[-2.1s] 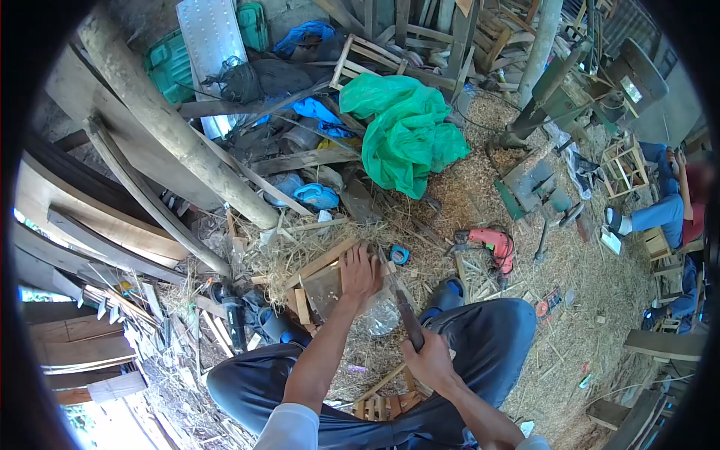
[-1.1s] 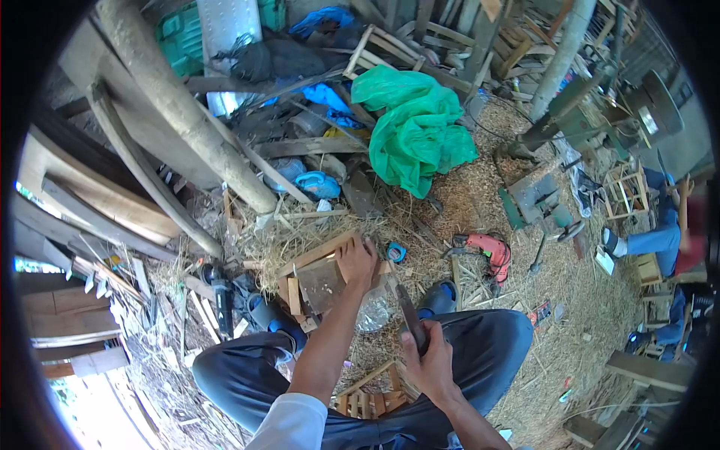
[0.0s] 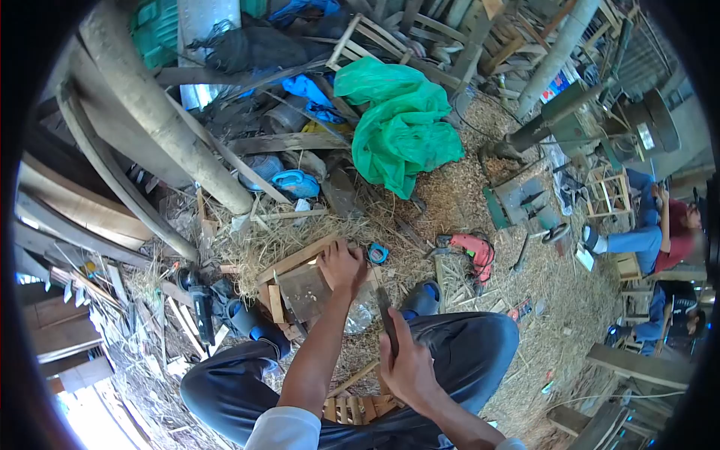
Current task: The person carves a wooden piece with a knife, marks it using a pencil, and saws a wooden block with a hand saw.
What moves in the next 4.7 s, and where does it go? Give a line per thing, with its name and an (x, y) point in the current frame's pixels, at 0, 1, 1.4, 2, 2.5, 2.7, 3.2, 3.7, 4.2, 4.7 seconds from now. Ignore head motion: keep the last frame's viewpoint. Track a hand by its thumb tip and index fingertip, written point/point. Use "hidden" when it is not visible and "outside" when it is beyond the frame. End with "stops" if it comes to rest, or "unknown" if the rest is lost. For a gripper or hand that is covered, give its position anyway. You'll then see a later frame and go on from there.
hand saw with dark handle: (381, 298) (372, 277) (368, 271) (373, 272) (373, 270) (368, 266) (369, 278) (366, 265) (370, 280) (368, 267)
right hand: (385, 337)/(397, 309) (392, 301)/(398, 283) (393, 278)/(399, 267) (390, 263)/(394, 262) (390, 268)/(393, 266) (385, 270)/(388, 263) (382, 282)/(390, 275) (384, 269)/(388, 263) (387, 287)/(390, 280) (388, 277)/(392, 267)

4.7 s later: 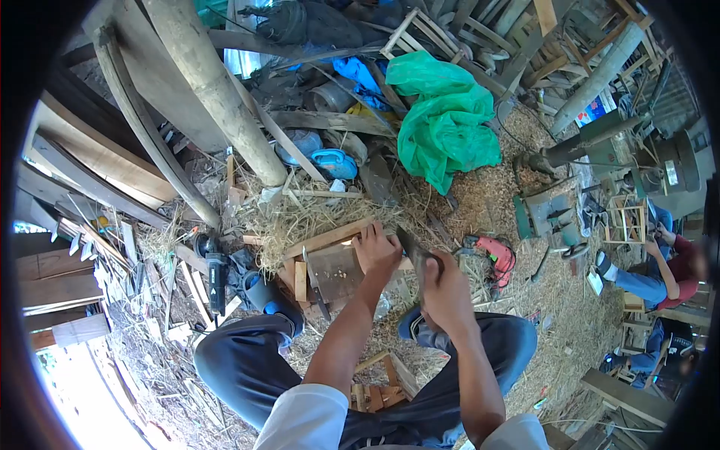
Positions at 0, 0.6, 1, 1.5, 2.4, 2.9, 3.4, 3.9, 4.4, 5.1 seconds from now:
hand saw with dark handle: (416, 253) (424, 262) (428, 262) (437, 283) (441, 271) (437, 275) (434, 296) (420, 257) (426, 282) (432, 277)
right hand: (436, 265)/(438, 256) (426, 286)/(438, 268) (416, 305)/(434, 282) (429, 324)/(446, 299) (431, 307)/(445, 285) (429, 314)/(443, 291) (437, 326)/(448, 306) (430, 295)/(440, 277) (424, 311)/(439, 291) (424, 315)/(441, 291)

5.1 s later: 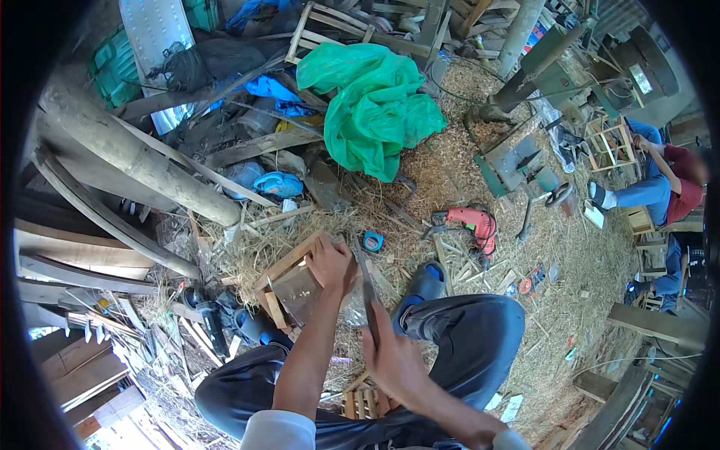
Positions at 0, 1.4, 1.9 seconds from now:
hand saw with dark handle: (368, 287) (343, 264) (354, 259)
right hand: (368, 329)/(383, 298) (362, 276)/(369, 266) (371, 270)/(375, 257)

